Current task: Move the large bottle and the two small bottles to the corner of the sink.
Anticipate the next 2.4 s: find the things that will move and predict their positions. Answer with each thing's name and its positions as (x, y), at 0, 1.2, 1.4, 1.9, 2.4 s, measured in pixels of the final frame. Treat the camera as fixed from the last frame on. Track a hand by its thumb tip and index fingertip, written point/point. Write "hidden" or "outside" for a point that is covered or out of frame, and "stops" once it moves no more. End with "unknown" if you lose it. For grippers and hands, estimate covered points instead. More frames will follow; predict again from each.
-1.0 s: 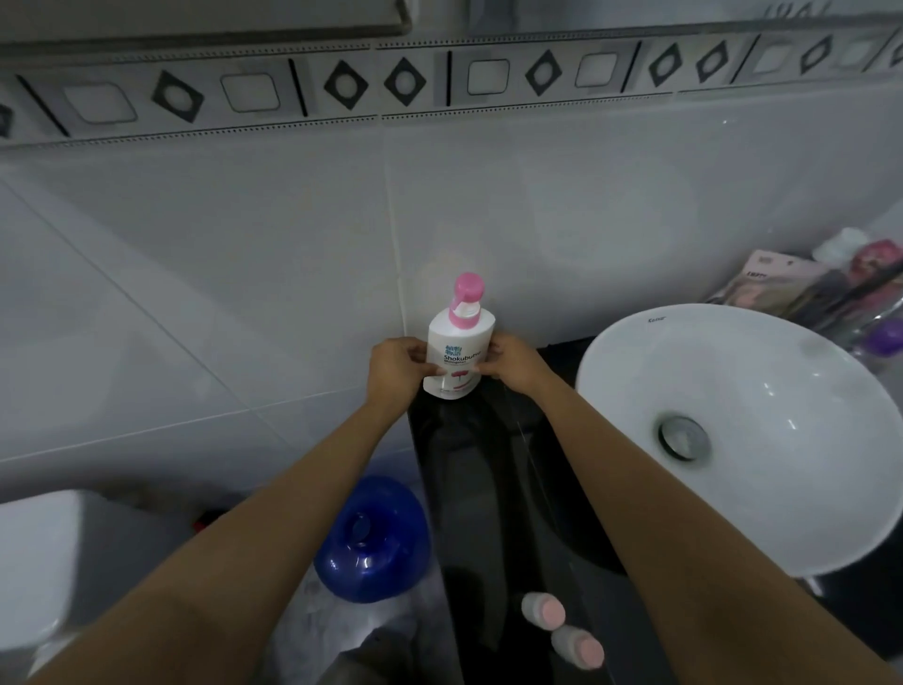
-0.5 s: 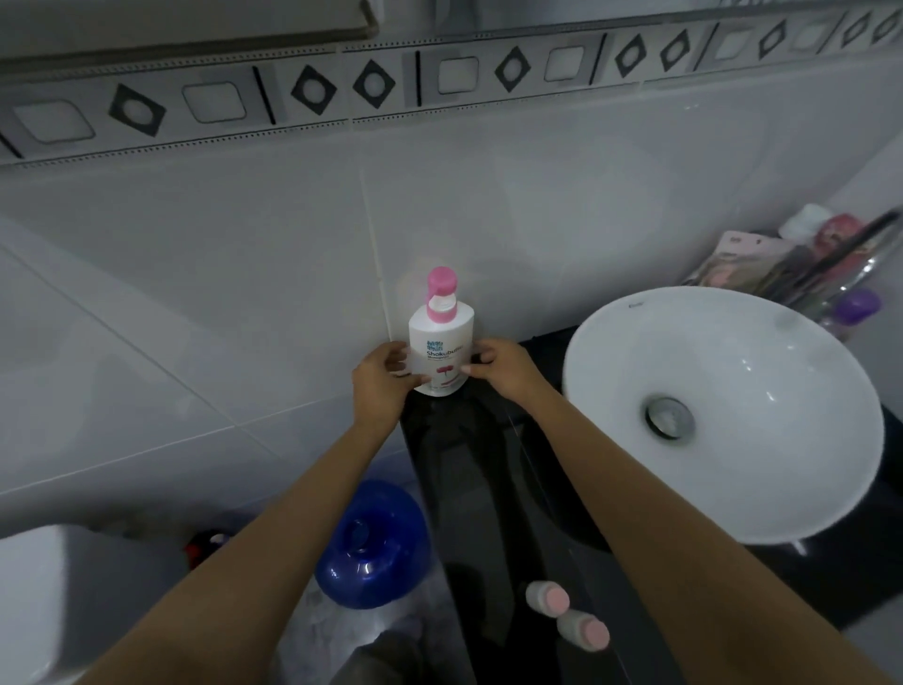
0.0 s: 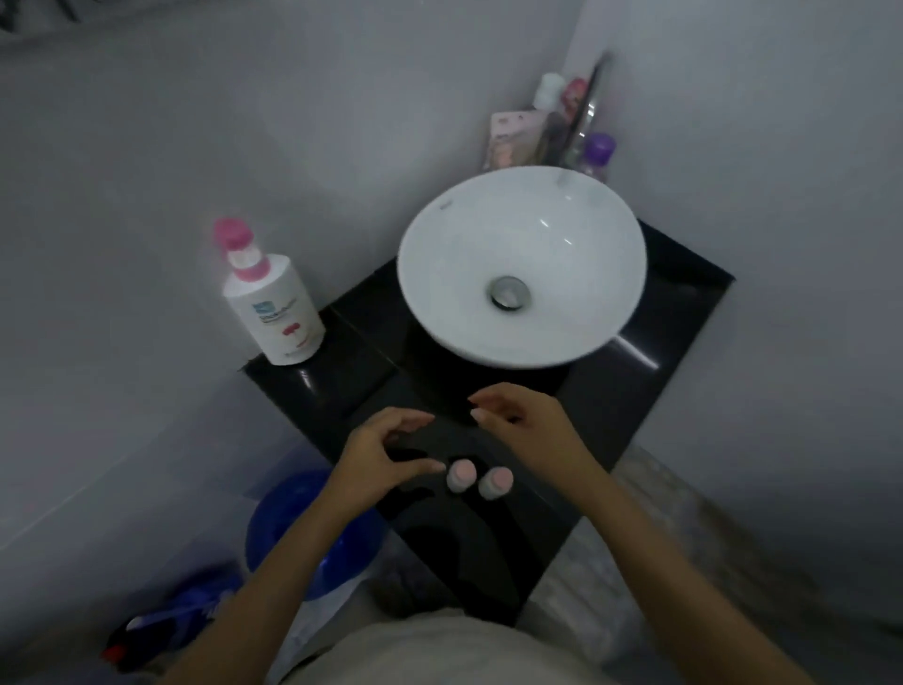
small white bottle with pink cap: (461, 476) (351, 412) (306, 371) (297, 357) (299, 359)
small white bottle with pink cap: (495, 483) (406, 409) (343, 358) (319, 341) (322, 344)
left hand: (445, 467)/(436, 421) (358, 430)/(348, 409) (316, 385)/(302, 372) (311, 364)/(296, 362) (316, 379)/(291, 366)
right hand: (475, 416)/(471, 405) (405, 431)/(404, 411) (343, 379)/(344, 362) (318, 352)/(325, 345) (330, 359)/(331, 341)

